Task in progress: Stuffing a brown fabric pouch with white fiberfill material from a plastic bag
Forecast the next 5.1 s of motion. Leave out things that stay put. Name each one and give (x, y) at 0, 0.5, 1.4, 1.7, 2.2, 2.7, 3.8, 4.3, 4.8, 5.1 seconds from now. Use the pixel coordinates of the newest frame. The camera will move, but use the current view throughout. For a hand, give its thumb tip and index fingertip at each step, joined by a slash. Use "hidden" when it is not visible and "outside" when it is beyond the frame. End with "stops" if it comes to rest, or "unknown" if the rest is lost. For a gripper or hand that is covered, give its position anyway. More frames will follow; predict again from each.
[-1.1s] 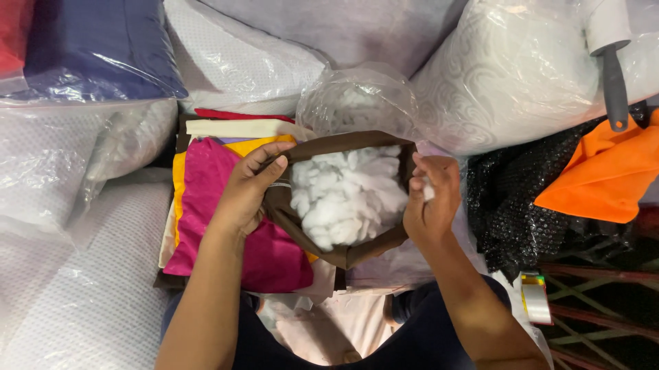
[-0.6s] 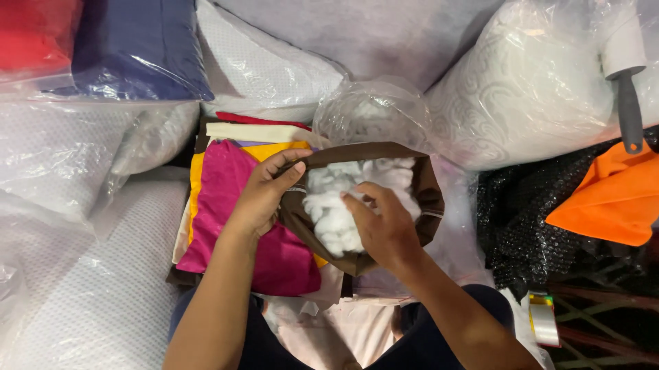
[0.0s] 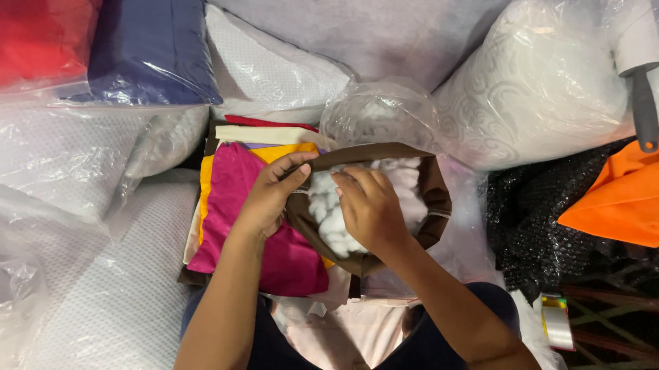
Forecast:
brown fabric pouch: (368, 207) (365, 206) (357, 196) (360, 197) (367, 197) (378, 205) (381, 205) (402, 206) (393, 208) (377, 209)
white fiberfill stuffing: (350, 203) (353, 202) (356, 193) (360, 194) (369, 194) (378, 199) (377, 202) (385, 205) (389, 208) (399, 209)
left hand: (305, 166)/(311, 156) (303, 166)/(309, 154) (289, 161)/(292, 145) (291, 161)/(292, 148) (316, 163)/(314, 140) (401, 233)/(401, 210) (397, 230)/(403, 207) (355, 181)/(364, 164) (343, 174)/(345, 160) (389, 214)/(399, 205)
right hand: (337, 188)/(331, 175) (335, 210)/(333, 192) (409, 195)/(425, 182) (425, 236)/(425, 231) (423, 214)/(435, 207) (446, 220)/(453, 180) (441, 199)/(436, 190) (451, 198)/(447, 190) (444, 200)/(439, 193) (437, 199)/(431, 192)

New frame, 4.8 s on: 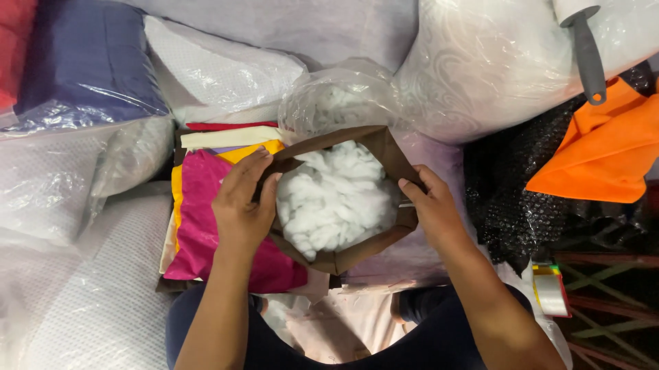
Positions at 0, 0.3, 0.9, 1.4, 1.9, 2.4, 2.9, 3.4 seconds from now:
small white fiberfill tuft: hidden (224, 181) (225, 184) (229, 179) (243, 187) (233, 173) hidden hidden
left hand: (276, 171)/(272, 157) (330, 204)/(338, 194) (233, 185)/(231, 168) (234, 178)/(228, 175) (233, 178)/(233, 175) (234, 173)/(232, 170) (285, 172)/(259, 139) (267, 167)/(275, 173)
right hand: (400, 182)/(396, 175) (394, 182)/(389, 176) (391, 176)/(392, 166) (385, 179)/(385, 167) (385, 177)/(384, 167) (386, 178)/(384, 169) (389, 180)/(387, 171) (311, 226)/(300, 184)

